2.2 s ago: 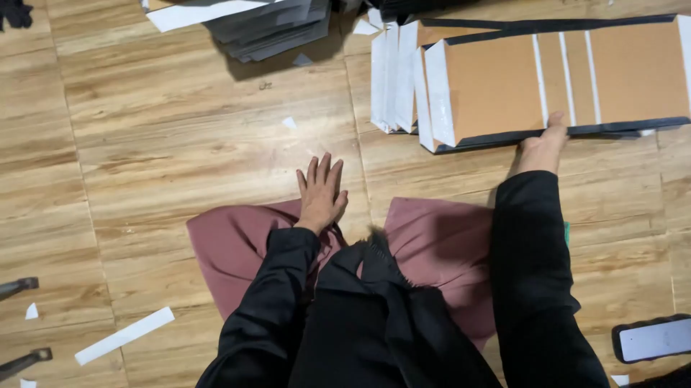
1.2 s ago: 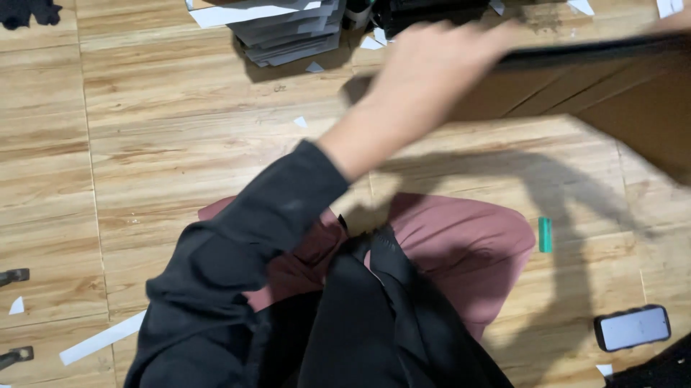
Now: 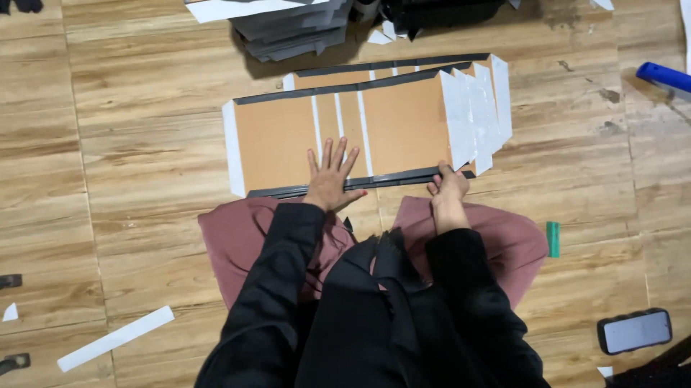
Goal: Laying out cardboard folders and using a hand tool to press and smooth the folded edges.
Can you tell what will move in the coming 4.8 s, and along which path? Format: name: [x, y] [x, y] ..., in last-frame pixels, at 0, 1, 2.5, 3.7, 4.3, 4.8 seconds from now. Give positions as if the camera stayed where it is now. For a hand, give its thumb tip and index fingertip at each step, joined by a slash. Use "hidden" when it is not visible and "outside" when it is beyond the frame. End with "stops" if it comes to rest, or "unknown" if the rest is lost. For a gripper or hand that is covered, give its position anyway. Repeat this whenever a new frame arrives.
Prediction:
green hand tool: [553, 239] [559, 222] [460, 140] [479, 122] [386, 79] [420, 159]
black-edged cardboard folder: [348, 135] [304, 129] [253, 135] [144, 146] stops
black-edged cardboard folder: [472, 119] [430, 83] [430, 83] [366, 104] [349, 125] [337, 128]
left hand: [368, 193]/[359, 148] [387, 157]/[411, 135] [370, 141]/[374, 130] [400, 136]/[419, 121] [390, 146]/[398, 133] [393, 139]/[400, 133]
right hand: [441, 162]/[449, 167] [546, 209]/[568, 213] [461, 146]/[467, 139] [480, 119]/[492, 109] [385, 89]/[391, 77] [414, 164]/[424, 158]

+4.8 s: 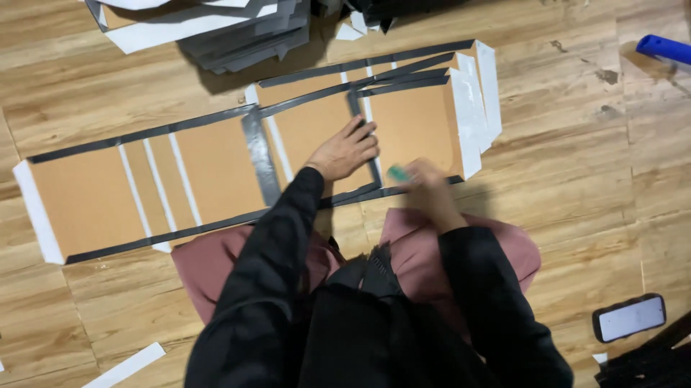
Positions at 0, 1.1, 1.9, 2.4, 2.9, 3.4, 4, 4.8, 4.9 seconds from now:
green hand tool: [399, 174] [497, 128] [492, 124] [496, 126] [438, 141] [367, 93] [370, 204] [380, 236] [380, 236]
black-edged cardboard folder: [308, 145] [241, 158] stops
black-edged cardboard folder: [410, 129] [354, 130] [355, 128] [353, 132] [333, 140] [326, 137] stops
left hand: [368, 155]/[376, 148] [412, 149]/[404, 149] [421, 147]/[420, 149] [418, 149]/[410, 151] [376, 165]/[371, 164] [369, 171]/[367, 167] [369, 157]/[386, 146] [358, 167]/[384, 151] [362, 167]/[386, 154]
right hand: [393, 180]/[403, 173] [475, 129]/[487, 123] [470, 128]/[484, 122] [472, 129]/[484, 123] [439, 132]/[442, 134] [366, 112]/[373, 101] [375, 206]/[377, 195] [380, 210]/[389, 203] [395, 176]/[408, 180]

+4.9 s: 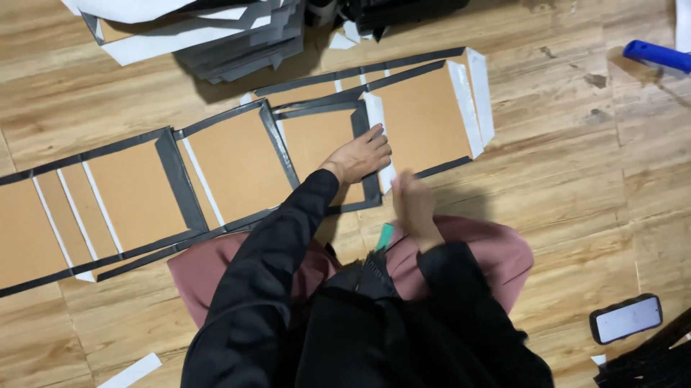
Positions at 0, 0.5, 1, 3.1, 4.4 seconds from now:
black-edged cardboard folder: [322, 140] [319, 142] [334, 129] [360, 169] [364, 138]
black-edged cardboard folder: [376, 119] [380, 135] [437, 104] [632, 71] [632, 71]
left hand: [359, 172]/[382, 159] [350, 177]/[372, 160] [398, 153]/[409, 139] [459, 168]/[473, 161] [247, 179]/[309, 125]
right hand: [391, 181]/[404, 185] [384, 141]/[389, 142] [468, 88]/[470, 91] [493, 126]/[466, 132] [494, 165]/[489, 134]

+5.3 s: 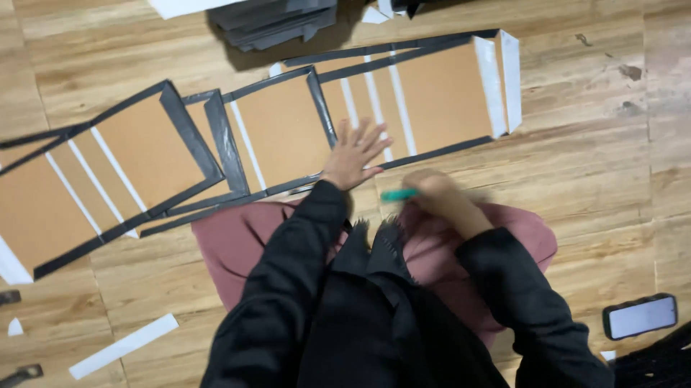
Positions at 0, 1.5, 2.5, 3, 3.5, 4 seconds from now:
green hand tool: [399, 195] [396, 98] [410, 151] [418, 102] [393, 161] [579, 102]
left hand: [382, 170]/[392, 140] [387, 135]/[387, 132] [385, 140]/[400, 128] [384, 154]/[395, 142] [386, 141]/[405, 123] [487, 122]/[537, 95]
right hand: [402, 194]/[407, 180] [395, 110]/[402, 86] [413, 169]/[415, 151] [409, 114]/[419, 92] [400, 163]/[405, 163] [569, 105]/[592, 106]

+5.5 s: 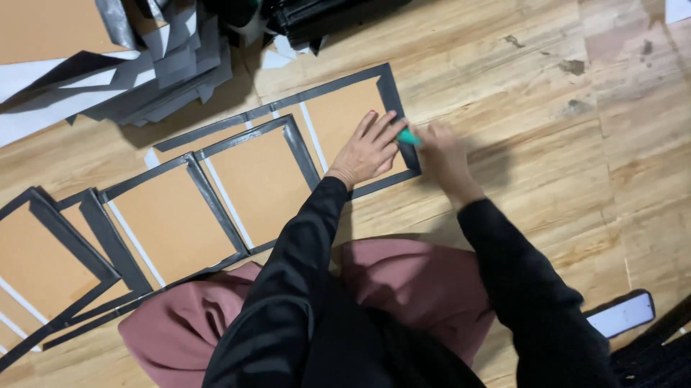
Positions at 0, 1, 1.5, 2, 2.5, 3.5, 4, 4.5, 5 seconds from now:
green hand tool: [408, 137] [439, 187] [324, 200] [430, 138] [356, 194] [432, 142] [419, 146] [405, 157] [257, 232]
black-edged cardboard folder: [167, 221] [167, 221] [167, 221] [167, 221] [166, 221] [278, 149] [285, 148] [296, 146] [274, 163]
black-edged cardboard folder: [32, 275] [32, 275] [32, 275] [32, 275] [32, 275] [32, 275] [32, 275] [16, 282] [15, 279]
black-edged cardboard folder: [257, 183] [257, 183] [258, 181] [288, 156] [280, 162] hidden hidden hidden hidden
left hand: [397, 153]/[393, 143] [310, 236]/[284, 196] [295, 235]/[266, 204] [276, 249]/[236, 216] [224, 238]/[180, 219] [263, 242]/[241, 208] [253, 228]/[239, 209] [139, 246]/[78, 241] [129, 252]/[92, 236]
right hand: [415, 136]/[415, 131] [443, 199]/[449, 172] [313, 204]/[333, 191] [404, 146]/[418, 127] [345, 196]/[357, 186] [412, 138]/[424, 133] [414, 147]/[425, 137] [397, 147]/[405, 142] [255, 223]/[262, 214]

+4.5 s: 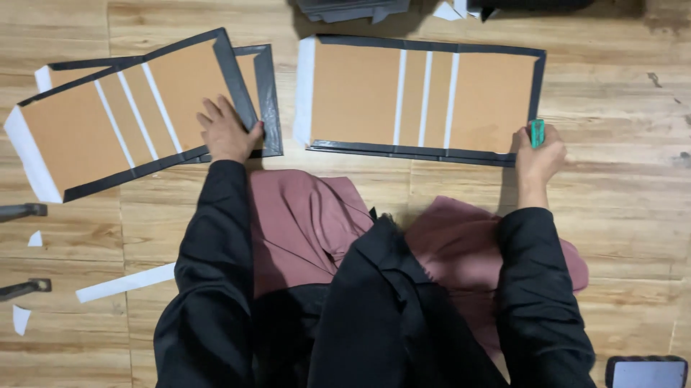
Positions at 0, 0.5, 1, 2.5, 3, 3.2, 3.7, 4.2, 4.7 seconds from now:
green hand tool: [537, 134] [399, 138] [264, 115] [248, 83] [477, 71] [596, 79] [582, 130] [589, 153] [589, 153]
black-edged cardboard folder: [257, 92] [257, 92] [231, 83] [103, 102] [302, 78] [400, 65] hidden hidden hidden
black-edged cardboard folder: [130, 116] [112, 118] [86, 124] [76, 93] [290, 64] [402, 53] [423, 85] [422, 87] [419, 112]
left hand: [261, 123]/[218, 96] [249, 126]/[228, 97] [184, 144]/[156, 125] [193, 160]/[183, 171] [246, 120]/[242, 120] [332, 123]/[327, 122] [292, 98]/[265, 88] [309, 94]/[288, 90] [311, 113]/[291, 100]
right hand: [521, 129]/[532, 127] [384, 137]/[392, 133] [260, 125]/[268, 128] [248, 97]/[259, 80] [448, 81]/[471, 66] [551, 88]/[574, 84] [578, 128]/[595, 133] [511, 108]/[531, 119] [512, 129]/[523, 124]

